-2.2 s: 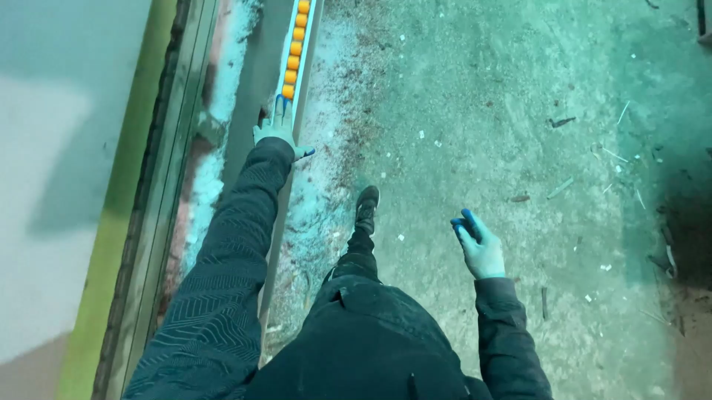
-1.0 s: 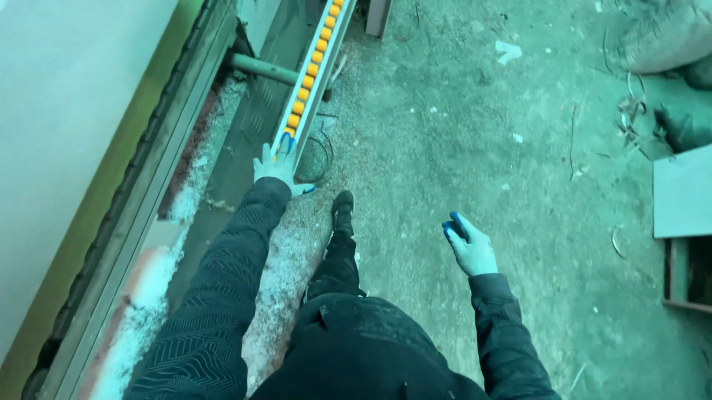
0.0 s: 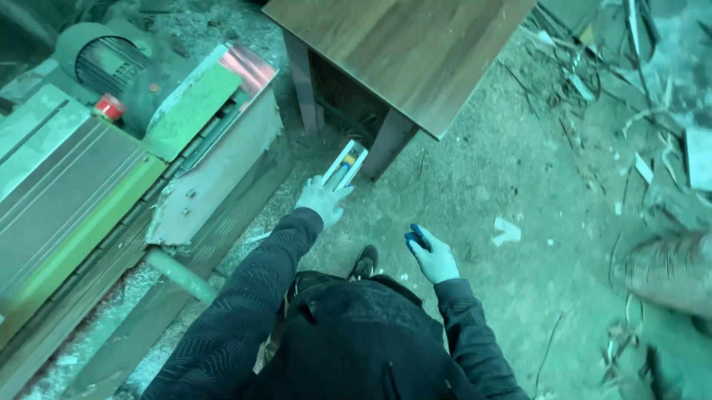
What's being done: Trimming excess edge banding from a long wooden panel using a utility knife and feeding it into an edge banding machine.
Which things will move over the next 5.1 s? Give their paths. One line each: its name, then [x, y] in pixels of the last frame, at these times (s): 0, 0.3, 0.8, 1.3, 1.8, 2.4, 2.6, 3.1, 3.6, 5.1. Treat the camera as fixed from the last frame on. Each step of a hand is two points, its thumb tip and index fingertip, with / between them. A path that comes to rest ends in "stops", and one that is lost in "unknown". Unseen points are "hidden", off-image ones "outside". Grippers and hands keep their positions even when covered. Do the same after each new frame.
left hand: [338, 210]/[348, 190] [353, 189]/[364, 171] [388, 153]/[385, 127] [309, 204]/[292, 211] [254, 249]/[249, 257] [248, 251]/[254, 264] stops
right hand: [408, 242]/[412, 224] [435, 153]/[434, 134] [406, 110]/[408, 88] [347, 89]/[335, 58] [342, 73]/[337, 47] stops

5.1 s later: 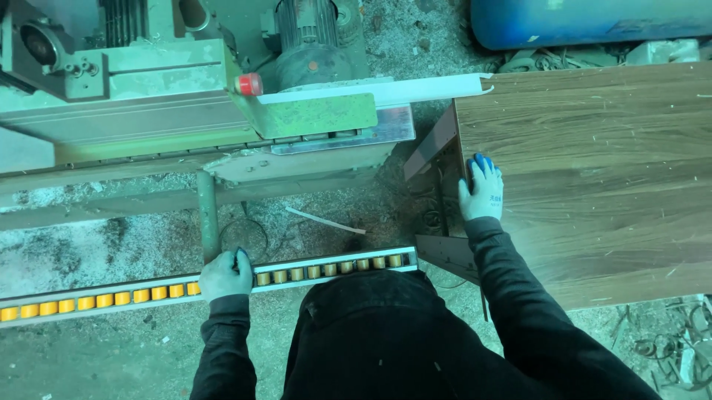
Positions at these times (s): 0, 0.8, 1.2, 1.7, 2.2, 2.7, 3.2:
long narrow white wooden panel: [373, 91] [373, 91] [440, 86] [467, 89] [552, 136] [468, 217] outside
left hand: [243, 252]/[238, 262] [238, 249]/[239, 269] [242, 249]/[244, 261] [244, 247]/[242, 248] [296, 265]/[284, 254] [363, 290]/[342, 269] outside
right hand: [460, 180]/[470, 159] [460, 180]/[470, 158] [427, 128]/[446, 88] [450, 106]/[446, 76] [550, 149]/[547, 128] [472, 238]/[461, 207] outside

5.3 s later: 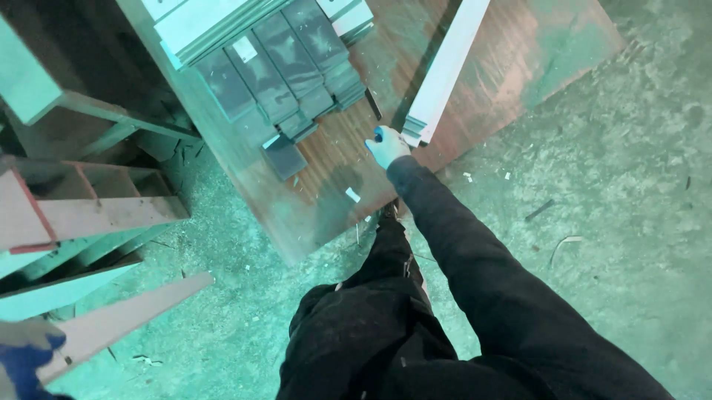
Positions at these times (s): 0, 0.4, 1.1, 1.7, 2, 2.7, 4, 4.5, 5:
long narrow white wooden panel: hidden hidden [304, 183] [271, 238] [246, 249] stops
black utility knife blade: [373, 104] [372, 108] [379, 113] [384, 170] [358, 197] [333, 200] [326, 201] [313, 203] [317, 202]
right hand: [363, 144]/[374, 132] [367, 126]/[376, 120] [384, 125]/[386, 123] [392, 182]/[390, 162] [362, 208]/[358, 187] [348, 213]/[353, 204] [338, 211]/[356, 218] [319, 214]/[344, 220] [327, 215]/[347, 222]

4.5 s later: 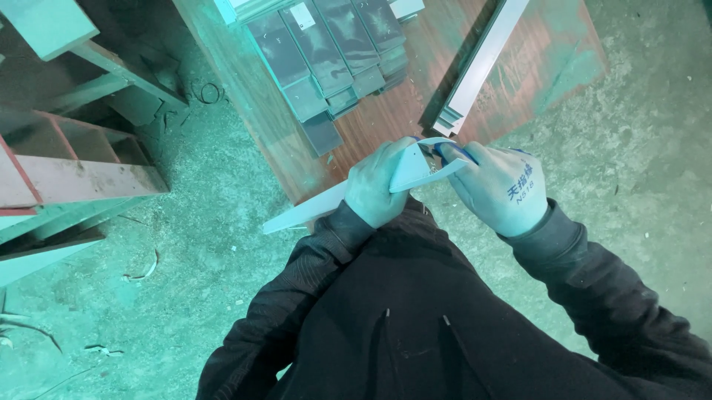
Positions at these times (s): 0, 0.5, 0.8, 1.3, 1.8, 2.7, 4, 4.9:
black utility knife blade: [441, 151] [441, 151] [450, 160] [471, 163] [444, 150] [494, 160] [464, 116] [444, 121]
left hand: [415, 172]/[412, 140] [416, 173]/[415, 139] [420, 177]/[420, 143] [405, 168]/[412, 130] [417, 170]/[415, 135] [400, 157]/[401, 120] [420, 179]/[413, 145] [430, 177]/[421, 148]
right hand: [441, 163]/[464, 171] [443, 165]/[464, 173] [466, 174]/[471, 174] [468, 169]/[468, 155] [454, 162]/[454, 156] [499, 174]/[496, 169] [438, 140]/[440, 135] [437, 134]/[456, 149]

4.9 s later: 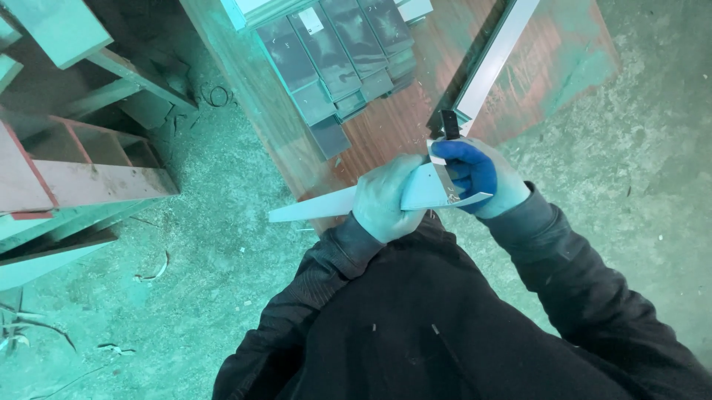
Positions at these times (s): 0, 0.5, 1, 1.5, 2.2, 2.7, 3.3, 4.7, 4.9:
long narrow white wooden panel: [347, 201] [334, 195] [340, 201] [356, 202] [360, 203] [357, 203] [353, 203] [338, 189] [335, 189]
black utility knife blade: [451, 127] [495, 172] [490, 181] [454, 143] [444, 142] [441, 142] [434, 138] [416, 128] [408, 124]
left hand: [437, 184]/[427, 155] [421, 170]/[408, 131] [426, 174]/[402, 139] [430, 157]/[411, 131] [435, 152]/[420, 133] [432, 154]/[418, 137] [433, 156]/[419, 134] [405, 130]/[384, 108] [406, 132]/[386, 110]
right hand: [444, 139]/[463, 154] [480, 179]/[490, 187] [479, 182]/[483, 179] [465, 161]/[466, 143] [460, 147]/[471, 163] [453, 150]/[469, 168] [458, 146]/[466, 158] [440, 131]/[436, 123] [426, 143]/[424, 119]

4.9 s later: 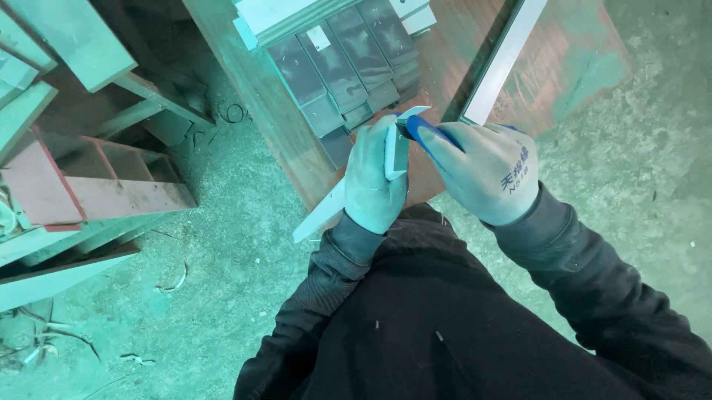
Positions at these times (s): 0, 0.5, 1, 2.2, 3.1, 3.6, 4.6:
black utility knife blade: [407, 130] [409, 127] [418, 132] [411, 127] [411, 127] [487, 98] [440, 86]
left hand: [408, 139]/[389, 119] [403, 135]/[388, 115] [402, 144]/[392, 116] [402, 144]/[394, 117] [409, 142]/[394, 118] [381, 145]/[368, 116] [404, 149]/[398, 132]
right hand: [426, 148]/[423, 125] [426, 130]/[421, 115] [422, 131]/[449, 129] [424, 122]/[428, 124] [428, 124]/[428, 125] [491, 106]/[490, 91] [415, 100]/[422, 113]

